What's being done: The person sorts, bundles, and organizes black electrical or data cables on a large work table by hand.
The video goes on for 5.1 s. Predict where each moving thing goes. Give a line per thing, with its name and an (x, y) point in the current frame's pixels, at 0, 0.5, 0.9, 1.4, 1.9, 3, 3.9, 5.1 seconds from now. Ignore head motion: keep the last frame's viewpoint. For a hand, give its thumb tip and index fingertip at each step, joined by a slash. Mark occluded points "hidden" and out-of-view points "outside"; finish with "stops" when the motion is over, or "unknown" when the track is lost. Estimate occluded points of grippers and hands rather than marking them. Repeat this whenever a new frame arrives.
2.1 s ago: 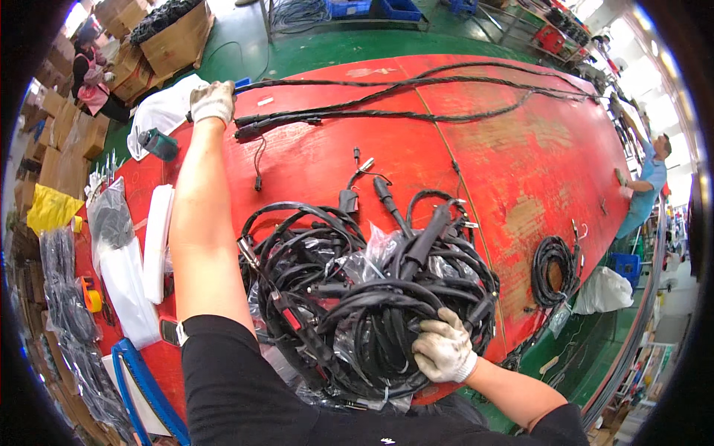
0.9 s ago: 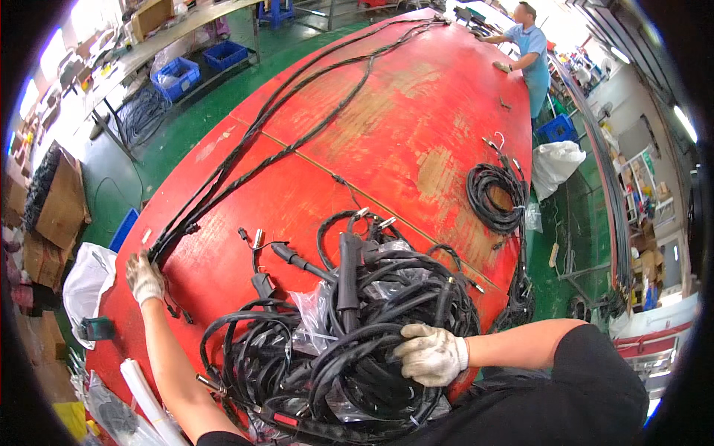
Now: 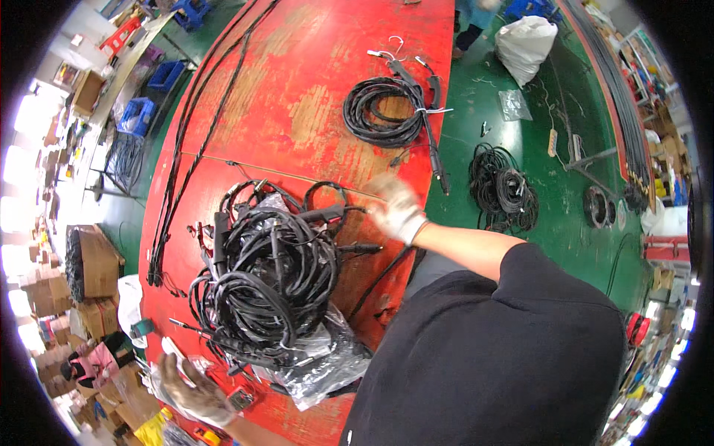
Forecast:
coiled black torch cable: (252, 303) (252, 303) (245, 311) (243, 313) (190, 328) (343, 169) (354, 176) (354, 176)
left hand: (187, 368)/(172, 357) (330, 309)/(314, 309) (308, 298)/(282, 300) (296, 302)/(274, 305) (182, 347)/(168, 338) (376, 174)/(371, 170) (379, 295)/(369, 290) (371, 282)/(364, 280)
right hand: (374, 207)/(372, 187) (420, 156)/(429, 147) (417, 110)/(424, 113) (412, 188)/(410, 176) (442, 197)/(439, 192) (480, 196)/(476, 196) (441, 210)/(439, 205) (444, 132)/(441, 128)

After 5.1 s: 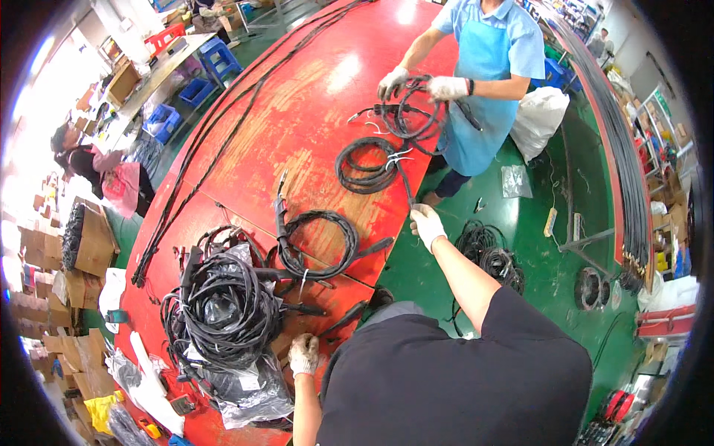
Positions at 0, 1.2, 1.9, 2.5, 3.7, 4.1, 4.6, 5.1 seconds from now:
long black torch cable: (413, 109) (413, 109) (413, 109) (413, 109) (393, 231) (320, 249) (355, 249) (324, 246)
left hand: (317, 340)/(313, 336) (336, 334)/(332, 331) (329, 345)/(324, 341) (328, 328)/(325, 325) (316, 286)/(297, 273) (349, 278)/(350, 272) (326, 276)/(336, 278) (334, 291)/(343, 295)
right hand: (414, 212)/(414, 207) (406, 222)/(406, 223) (404, 240)/(407, 232) (430, 172)/(429, 164) (299, 269)/(303, 266) (314, 262)/(311, 253) (348, 264)/(341, 252) (357, 269)/(348, 265)

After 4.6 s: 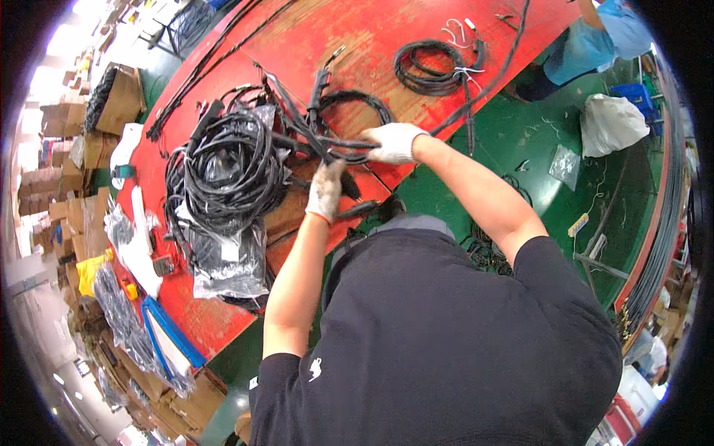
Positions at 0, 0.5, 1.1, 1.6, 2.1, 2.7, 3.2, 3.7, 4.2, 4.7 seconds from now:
long black torch cable: (385, 143) (348, 129) (377, 106) (285, 82) (98, 68) (181, 64) (202, 64) (206, 63) (203, 78) (203, 78)
left hand: (344, 163)/(354, 169) (347, 182)/(355, 189) (349, 167)/(351, 167) (54, 182)/(51, 171) (37, 182)/(36, 172) (114, 129)/(111, 129) (152, 126)/(148, 126) (168, 126)/(166, 117) (137, 224)/(133, 228) (146, 288)/(146, 292)
right hand: (372, 158)/(369, 144) (379, 167)/(372, 160) (406, 211)/(409, 209) (330, 192)/(329, 183) (237, 207)/(237, 199) (220, 211)/(224, 177) (239, 216)/(235, 178) (248, 208)/(250, 168) (255, 194)/(261, 153) (245, 191)/(252, 151)

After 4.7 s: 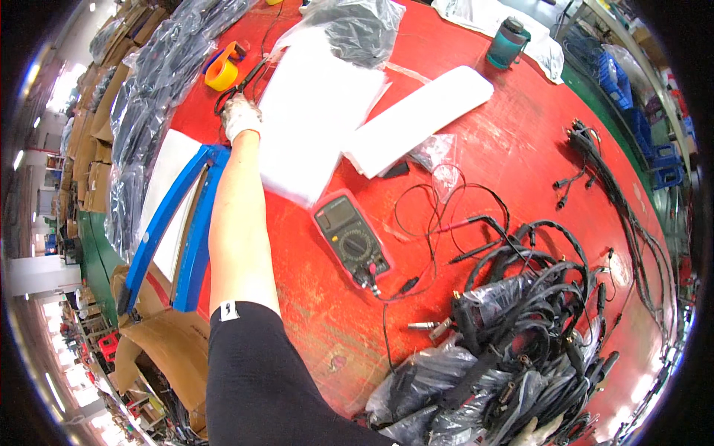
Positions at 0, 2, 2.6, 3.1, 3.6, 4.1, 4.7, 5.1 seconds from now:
black-handled scissors: (242, 87) outside outside (517, 442) (514, 441) outside outside (303, 346)
left hand: (251, 103)/(244, 102) outside (521, 422)/(527, 412) (525, 417)/(523, 410) (521, 415)/(519, 411) outside/(535, 434) outside (309, 336)/(274, 320)
right hand: (535, 414)/(567, 408) outside outside outside/(515, 435) (509, 443)/(515, 431) outside/(544, 445) outside outside

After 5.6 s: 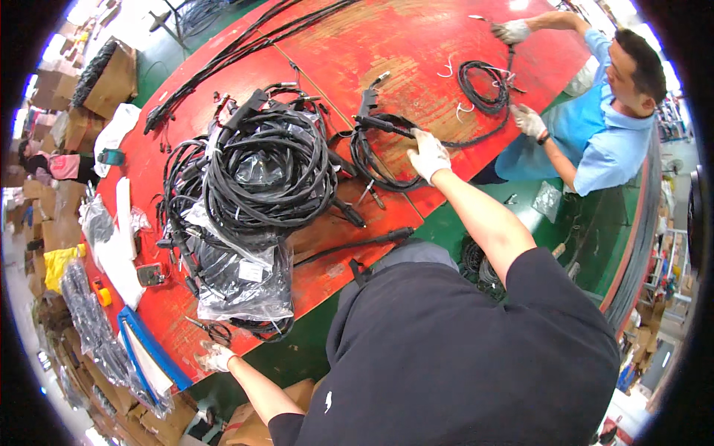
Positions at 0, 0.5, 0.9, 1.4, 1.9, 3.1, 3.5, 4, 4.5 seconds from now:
long black torch cable: (483, 95) (526, 89) (593, 103) (560, 104) (525, 117) (514, 116) (529, 121) (581, 104) (618, 96)
left hand: (201, 340)/(196, 353) (299, 209)/(265, 188) (426, 151)/(422, 128) (415, 155)/(409, 153) (421, 154)/(429, 161) (370, 146)/(359, 130) (365, 140)/(356, 131) (373, 151)/(361, 139) (404, 172)/(387, 157)
right hand: (413, 152)/(418, 133) (411, 133)/(410, 126) (437, 149)/(438, 134) (449, 130)/(447, 115) (435, 155)/(439, 124) (426, 145)/(423, 130) (426, 147)/(421, 135) (435, 155)/(431, 137) (420, 167)/(416, 147)

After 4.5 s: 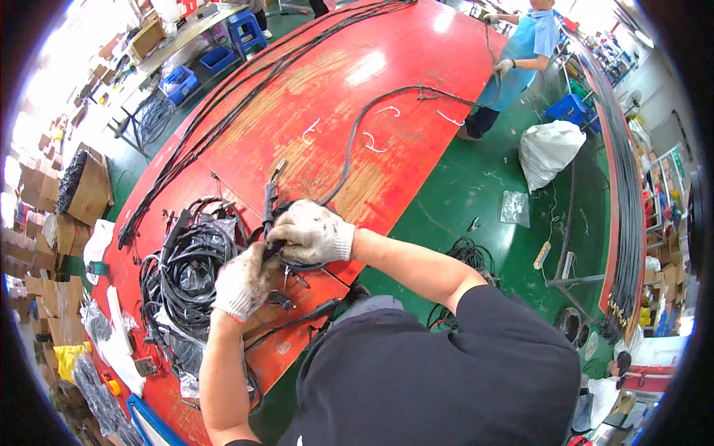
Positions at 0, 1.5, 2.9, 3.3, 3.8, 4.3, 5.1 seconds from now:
long black torch cable: (374, 103) (209, 138) (230, 159) (213, 159) (222, 150) (218, 145) (218, 145)
left hand: (277, 262)/(264, 252) (100, 236)/(96, 237) (157, 232)/(155, 228) (136, 225)/(138, 226) (146, 228)/(141, 223) (156, 253)/(154, 254) (238, 384)/(235, 383)
right hand: (290, 253)/(278, 239) (224, 316)/(218, 296) (242, 322)/(241, 305) (239, 327)/(233, 307) (232, 323)/(231, 304) (231, 310)/(233, 294) (240, 314)/(221, 294)

